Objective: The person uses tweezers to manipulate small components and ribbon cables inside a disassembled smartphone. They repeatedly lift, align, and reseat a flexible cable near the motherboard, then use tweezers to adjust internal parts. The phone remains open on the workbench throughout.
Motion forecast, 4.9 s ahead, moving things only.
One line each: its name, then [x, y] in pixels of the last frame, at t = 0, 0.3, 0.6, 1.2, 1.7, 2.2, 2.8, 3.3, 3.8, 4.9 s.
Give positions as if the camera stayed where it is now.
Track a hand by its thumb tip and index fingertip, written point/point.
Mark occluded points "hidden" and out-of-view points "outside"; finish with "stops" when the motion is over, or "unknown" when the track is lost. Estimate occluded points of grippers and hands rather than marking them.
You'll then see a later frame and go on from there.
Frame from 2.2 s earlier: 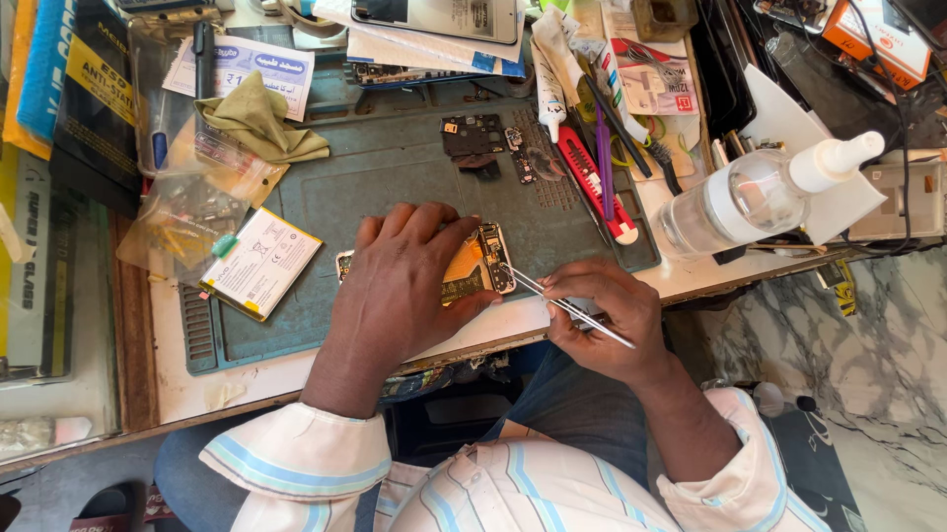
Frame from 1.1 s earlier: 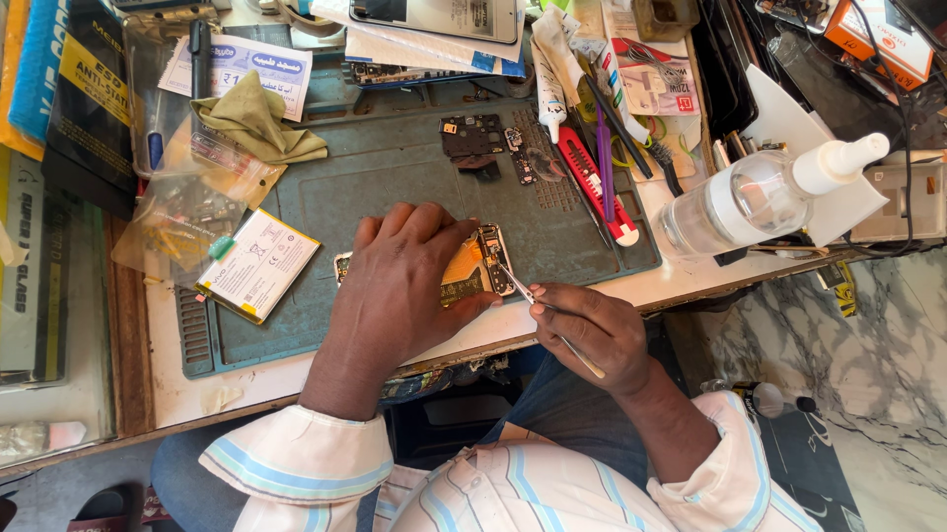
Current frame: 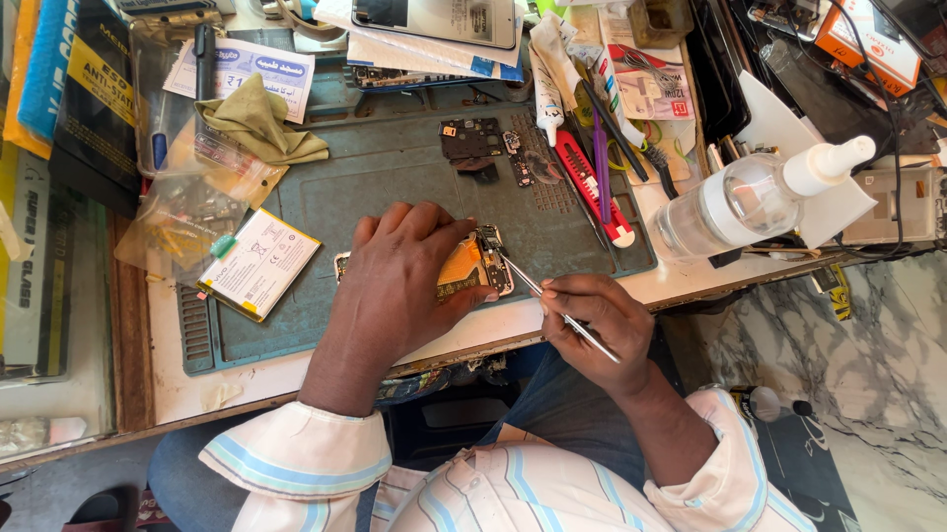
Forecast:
metal tweezers: [559, 309] [566, 302] [565, 300] [580, 290] [577, 275] [536, 237] [542, 202] [541, 179] [541, 175] [528, 173]
small phone circuit board: [494, 254] [492, 252] [487, 254] [487, 257] [487, 261] [487, 263] [483, 248] [485, 233] stops
left hand: [485, 298]/[469, 225] [485, 298]/[469, 220] [487, 302]/[470, 218] [484, 291]/[465, 225] [483, 259]/[485, 240] [465, 254]/[477, 242] [459, 243]/[474, 228] [463, 233]/[468, 224] stops
right hand: [542, 306]/[547, 296] [548, 301]/[554, 289] [549, 302]/[557, 291] [562, 292]/[569, 278] [558, 277]/[565, 263] [506, 287]/[516, 259] [507, 229]/[508, 216] [501, 205]/[505, 189] [499, 203]/[506, 189] [488, 205]/[487, 181]

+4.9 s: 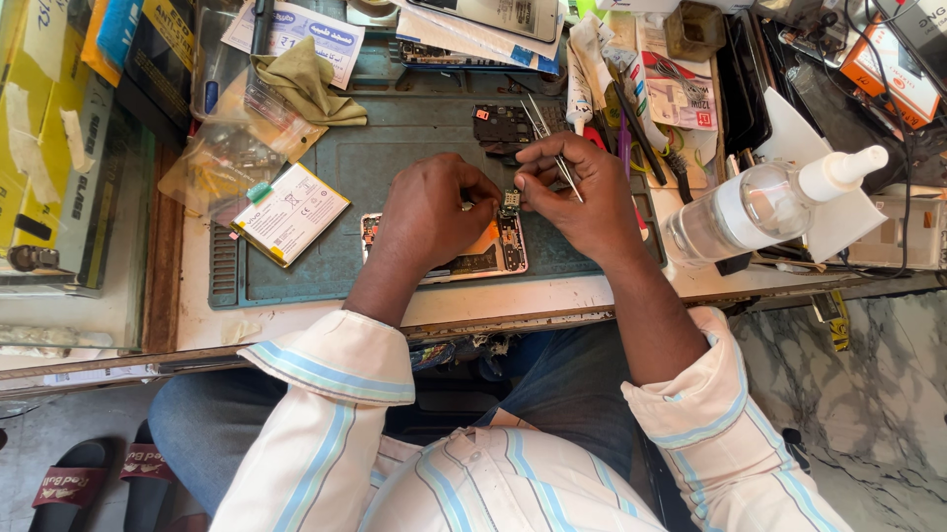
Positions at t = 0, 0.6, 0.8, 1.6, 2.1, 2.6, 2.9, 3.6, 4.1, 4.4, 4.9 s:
metal tweezers: [553, 151] [554, 151] [553, 149] [555, 154] [556, 155] [554, 154] [557, 154] [555, 155] [554, 159] [559, 166] [556, 183]
left hand: [490, 206]/[492, 198] [494, 214]/[488, 205] [494, 211]/[489, 205] [500, 216]/[487, 207] [502, 214]/[486, 204] [501, 215]/[488, 202] [503, 214]/[490, 203] [498, 215]/[492, 204] [487, 224]/[492, 208] [495, 234]/[494, 211] [497, 234]/[487, 213]
right hand: [513, 178]/[515, 155] [515, 177]/[520, 158] [516, 177]/[521, 158] [519, 182]/[525, 166] [518, 182]/[524, 167] [519, 185]/[526, 172] [521, 183]/[527, 168] [521, 188]/[528, 173] [519, 192]/[525, 175] [524, 203]/[530, 185] [525, 221]/[532, 201]

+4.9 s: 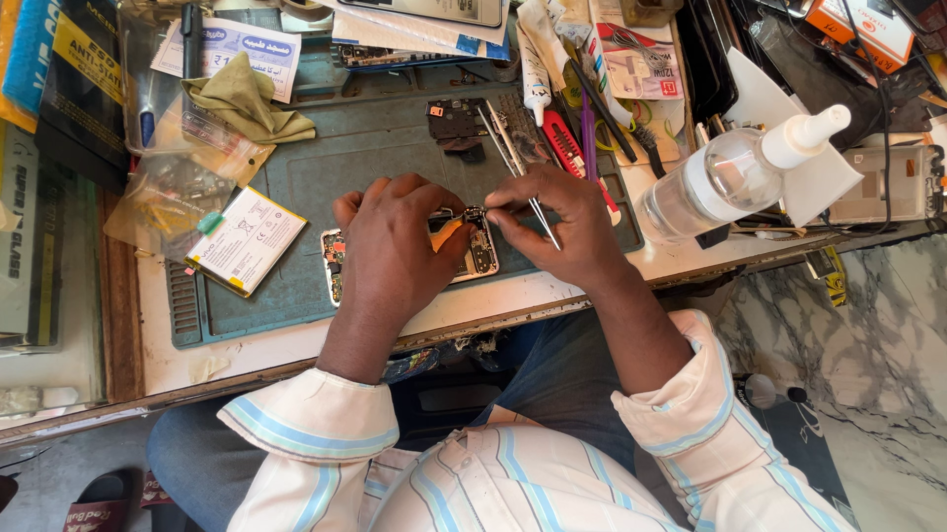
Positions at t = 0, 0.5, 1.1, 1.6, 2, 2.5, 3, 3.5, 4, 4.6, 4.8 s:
metal tweezers: [519, 177] [518, 199] [523, 193] [522, 191] [523, 195] [525, 197] [519, 201] [520, 205] [520, 188] [518, 191] [516, 195]
small phone circuit board: [473, 217] [478, 221] [478, 223] [479, 222] [480, 228] [480, 228] [480, 231] [480, 232] stops
right hand: [492, 219]/[495, 199] [498, 245]/[493, 222] [496, 236]/[499, 213] [498, 240]/[497, 211] [501, 251]/[495, 217] [502, 250]/[499, 217] [495, 253]/[491, 226] [495, 258]/[494, 232] [493, 258]/[503, 216] [496, 252]/[503, 218] [495, 256]/[497, 221]

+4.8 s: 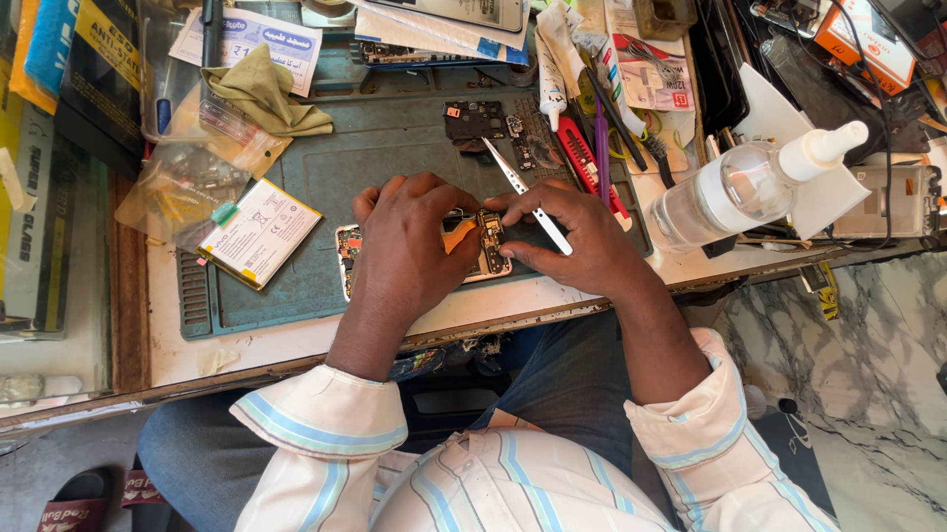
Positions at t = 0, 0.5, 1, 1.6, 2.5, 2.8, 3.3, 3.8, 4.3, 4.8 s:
metal tweezers: [528, 197] [520, 208] [532, 198] [528, 202] [534, 211] [523, 214] [539, 211] [535, 207] [553, 203] [537, 201]
right hand: [505, 255]/[509, 221] [502, 261]/[504, 235] [523, 235]/[513, 218] [503, 249]/[505, 224] [503, 254]/[516, 236] [501, 252]/[509, 236] stops

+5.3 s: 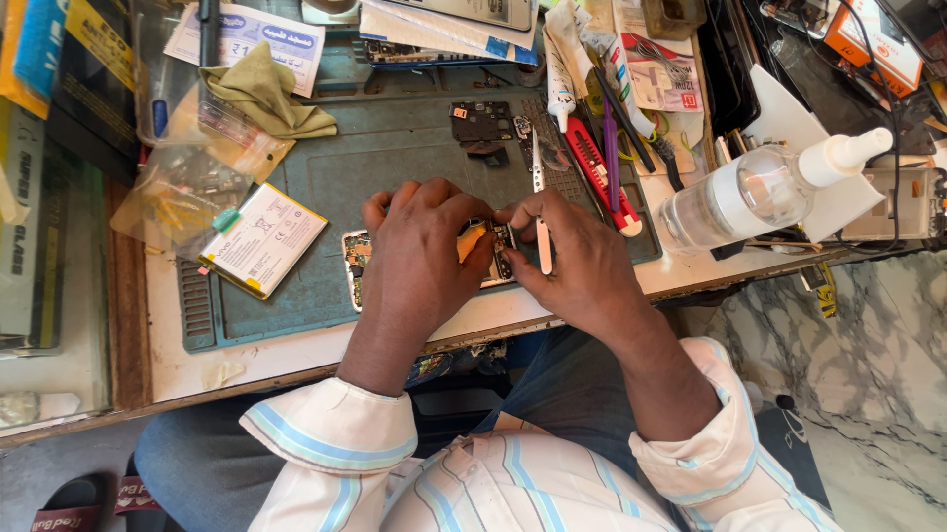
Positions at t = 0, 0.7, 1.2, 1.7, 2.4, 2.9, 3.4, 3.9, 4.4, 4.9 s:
left hand: [486, 239]/[485, 220] [486, 241]/[483, 222] [486, 239]/[485, 220] [479, 243]/[482, 219] [488, 237]/[480, 214] [497, 237]/[476, 212] [480, 237]/[476, 211] [483, 238]/[477, 211] [491, 257]/[474, 212] [488, 259]/[473, 216]
right hand: [506, 252]/[520, 218] [515, 246]/[525, 225] [513, 244]/[524, 220] [509, 248]/[520, 220] [521, 247]/[524, 224] [525, 251]/[532, 228] [528, 243]/[535, 222] [527, 242]/[539, 224] [499, 237]/[530, 211] [502, 230]/[523, 208]

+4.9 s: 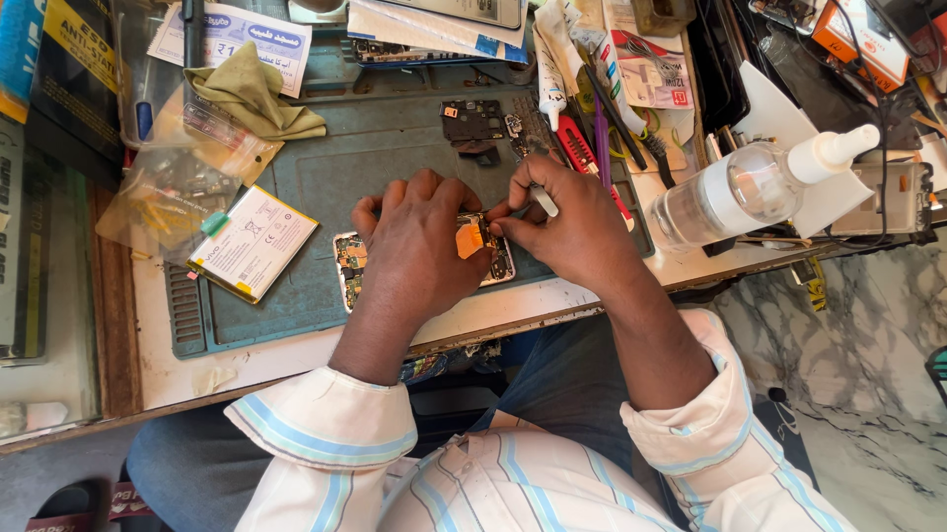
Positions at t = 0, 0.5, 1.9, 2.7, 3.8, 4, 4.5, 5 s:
metal tweezers: [536, 189] [526, 183] [557, 226] [578, 191] hidden hidden hidden hidden
opened white smartphone: [423, 260] [424, 259] [425, 259] [438, 243] [492, 230] [496, 231] stops
small phone circuit board: [497, 250] [497, 250] [497, 250] [500, 208] [502, 186] [507, 191] stops
left hand: [484, 255]/[469, 211] [486, 254]/[470, 209] [489, 298]/[474, 216] [456, 212]/[478, 171] [461, 212]/[466, 195] [466, 218]/[473, 198] [479, 226]/[480, 200] [484, 225]/[486, 217]
right hand: [498, 226]/[518, 203] [492, 227]/[511, 197] [531, 271]/[542, 237] [556, 237]/[568, 199] [526, 196]/[508, 169] [515, 209]/[511, 174] [498, 219]/[509, 180] [502, 214]/[509, 181]

